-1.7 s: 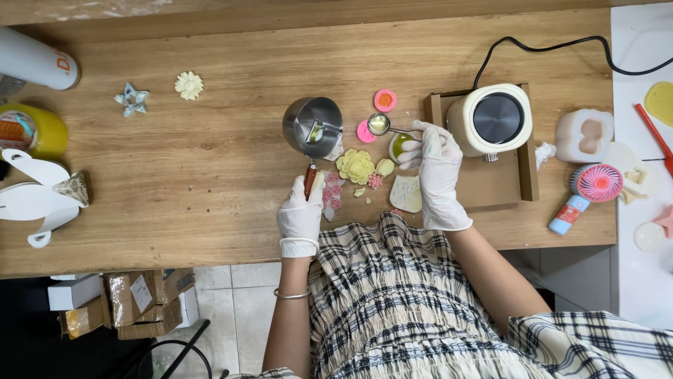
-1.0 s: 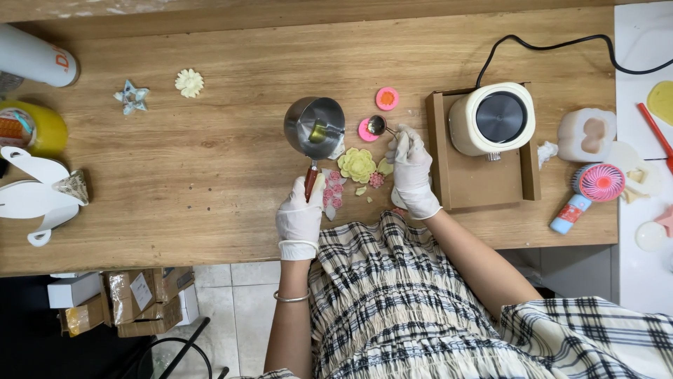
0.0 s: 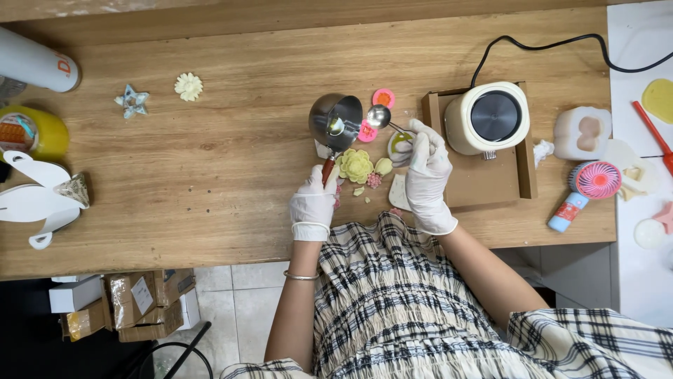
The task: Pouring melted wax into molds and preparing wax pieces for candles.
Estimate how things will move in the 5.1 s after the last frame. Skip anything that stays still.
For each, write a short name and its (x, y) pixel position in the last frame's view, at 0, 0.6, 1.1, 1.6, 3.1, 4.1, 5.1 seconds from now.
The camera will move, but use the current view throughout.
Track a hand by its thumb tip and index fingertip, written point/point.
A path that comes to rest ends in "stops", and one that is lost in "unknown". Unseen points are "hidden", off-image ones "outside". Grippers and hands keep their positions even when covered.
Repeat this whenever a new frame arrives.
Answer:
steel melting pot with wooden handle: (335, 123) (352, 124) (355, 126) (349, 128) (325, 132) (341, 129) (348, 130)
small metal spoon: (386, 121) (369, 129) (371, 131) (367, 128) (380, 128) (358, 129) (365, 132)
left hand: (337, 173)/(332, 175) (348, 176)/(335, 173) (349, 176)/(335, 174) (346, 176)/(333, 173) (328, 182)/(316, 177) (340, 177)/(330, 177) (344, 177)/(331, 176)
right hand: (420, 135)/(412, 124) (390, 135)/(386, 124) (395, 132)/(387, 126) (406, 127)/(394, 127) (395, 139)/(395, 127) (383, 138)/(378, 128) (384, 134)/(378, 128)

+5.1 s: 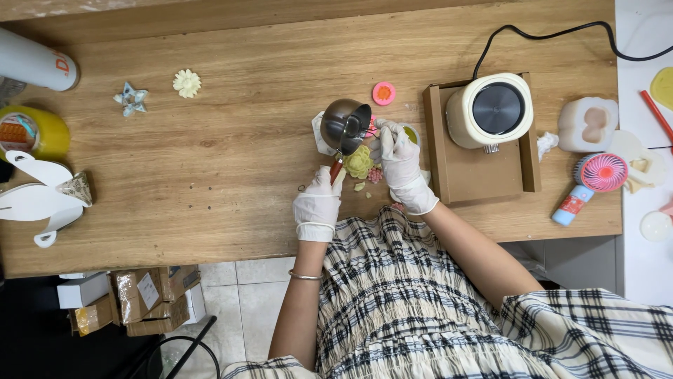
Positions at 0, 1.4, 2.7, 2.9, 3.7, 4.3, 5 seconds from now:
steel melting pot with wooden handle: (346, 127) (321, 127) (329, 127) (335, 126) (343, 128) stops
small metal spoon: (364, 130) (382, 124) (383, 119) (365, 129) stops
left hand: (343, 175)/(330, 174) (326, 174)/(313, 175) (331, 174)/(320, 174) (335, 173)/(327, 173) (340, 176)/(327, 175) stops
right hand: (382, 130)/(376, 125) (407, 126)/(400, 123) (404, 132)/(400, 120) (397, 133)/(389, 126) (377, 131)/(373, 125) (382, 130)/(375, 127) (378, 136)/(373, 125)

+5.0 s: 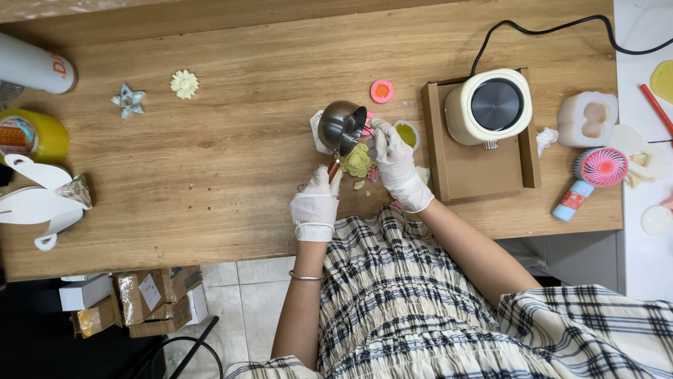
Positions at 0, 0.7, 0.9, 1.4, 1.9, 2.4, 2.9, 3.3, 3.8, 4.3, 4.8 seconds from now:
steel melting pot with wooden handle: (342, 128) (321, 129) (319, 129) (321, 130) (324, 130) (330, 135) (377, 155) (427, 173) (442, 170) (459, 171) (475, 169)
small metal spoon: (364, 127) (375, 116) (373, 122) (373, 121) (373, 130) (393, 130) (408, 164) (484, 195) (571, 135) (563, 120) (551, 126)
left hand: (340, 175)/(326, 176) (324, 176)/(311, 177) (322, 178)/(309, 178) (324, 178)/(310, 178) (323, 182)/(311, 179) (326, 186)/(313, 180) (361, 204)/(348, 200) (396, 233)/(396, 220) (443, 228)/(432, 229) (458, 226)/(453, 232) (467, 228)/(454, 229)
right hand: (376, 134)/(372, 124) (403, 121)/(396, 117) (390, 135)/(389, 123) (385, 156)/(378, 130) (385, 166)/(379, 138) (402, 167)/(401, 145) (430, 202)/(433, 180) (525, 235)/(518, 214) (609, 162)/(597, 150) (566, 147)/(571, 133) (544, 148)/(544, 140)

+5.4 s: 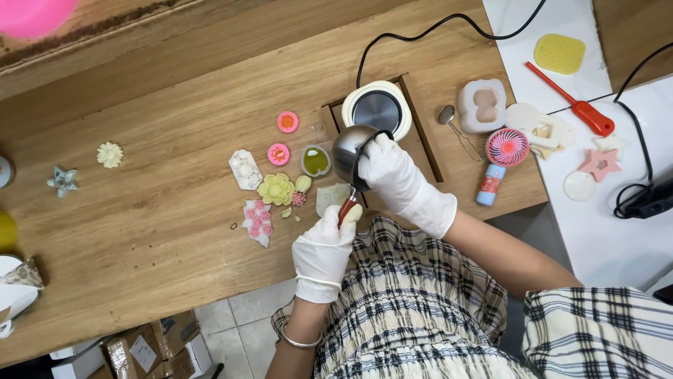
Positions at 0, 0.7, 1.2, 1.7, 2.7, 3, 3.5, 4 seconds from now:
steel melting pot with wooden handle: (355, 157) (375, 169) (355, 163) (343, 152) (322, 135) (346, 137) (374, 143) (381, 161)
crumpled white tissue: (368, 151) (389, 167) (421, 180) (418, 192) (396, 203) (384, 193) (426, 188) (390, 146)
left hand: (357, 212)/(342, 215) (368, 225)/(362, 220) (348, 215)/(345, 217) (377, 219)/(368, 217) (380, 209)/(357, 211) (383, 211)/(365, 212) (395, 220)/(369, 220) (383, 215)/(374, 226)
right hand: (370, 170)/(366, 159) (381, 177)/(377, 171) (431, 177)/(413, 164) (434, 187)/(427, 178) (413, 200)/(413, 179) (396, 204)/(396, 185) (439, 190)/(432, 180) (392, 151)/(389, 148)

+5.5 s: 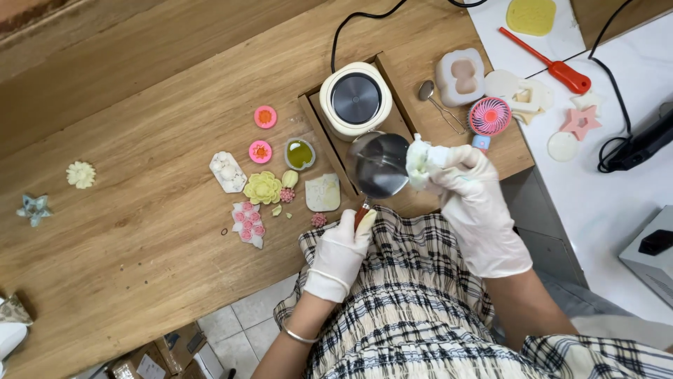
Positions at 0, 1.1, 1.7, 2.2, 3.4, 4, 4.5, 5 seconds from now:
steel melting pot with wooden handle: (379, 166) (366, 181) (374, 179) (387, 170) (395, 159) (374, 194) (378, 175) (392, 157)
crumpled white tissue: (422, 162) (372, 174) (375, 179) (390, 165) (408, 186) (367, 184) (371, 167) (418, 142)
left hand: (373, 217)/(357, 222) (359, 223)/(341, 226) (370, 221)/(348, 230) (381, 224)/(359, 228) (380, 220)/(357, 227) (358, 236)/(339, 250) (361, 235)/(352, 237) (385, 218)/(368, 224)
right hand: (436, 170)/(440, 165) (375, 187)/(370, 184) (373, 186)/(367, 188) (384, 176)/(377, 173) (410, 167)/(398, 145) (381, 202)/(371, 190) (362, 181)/(357, 180) (397, 157)/(390, 152)

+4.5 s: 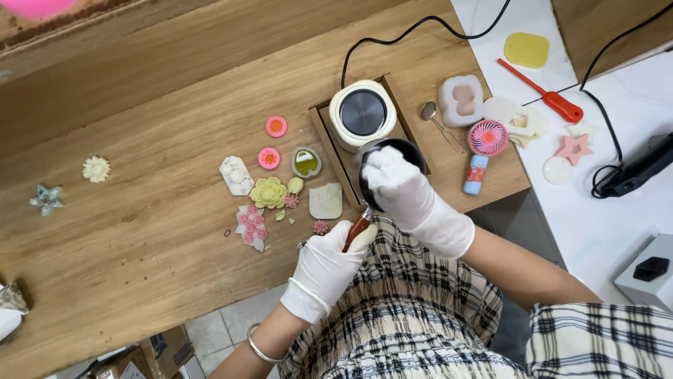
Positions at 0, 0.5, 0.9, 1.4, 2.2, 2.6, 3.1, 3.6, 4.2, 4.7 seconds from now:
steel melting pot with wooden handle: (388, 174) (403, 156) (389, 142) (406, 149) (365, 110) (361, 111) (370, 111) stops
crumpled white tissue: (383, 162) (428, 142) (422, 185) (413, 180) (450, 161) (438, 162) (438, 162) (438, 162) (438, 162) hidden
white embossed wax piece: (236, 175) (236, 175) (236, 175) (236, 175) (236, 175) (236, 175) (236, 175) (232, 170) (217, 192) (374, 181)
left hand: (368, 231)/(359, 234) (391, 216)/(375, 221) (369, 204)/(366, 202) (385, 202)/(366, 212) (380, 156)/(381, 162) (379, 164)/(366, 159) (257, 206)/(237, 214) (260, 173)/(221, 170) (252, 197)/(237, 179) (386, 206)/(366, 161)
right hand: (371, 182)/(366, 180) (405, 162)/(400, 157) (429, 190)/(424, 179) (424, 188)/(420, 185) (443, 161)/(445, 156) (444, 159)/(443, 149) (460, 157)/(457, 145) (452, 211)/(453, 200) (414, 202)/(413, 184) (397, 158)/(382, 154)

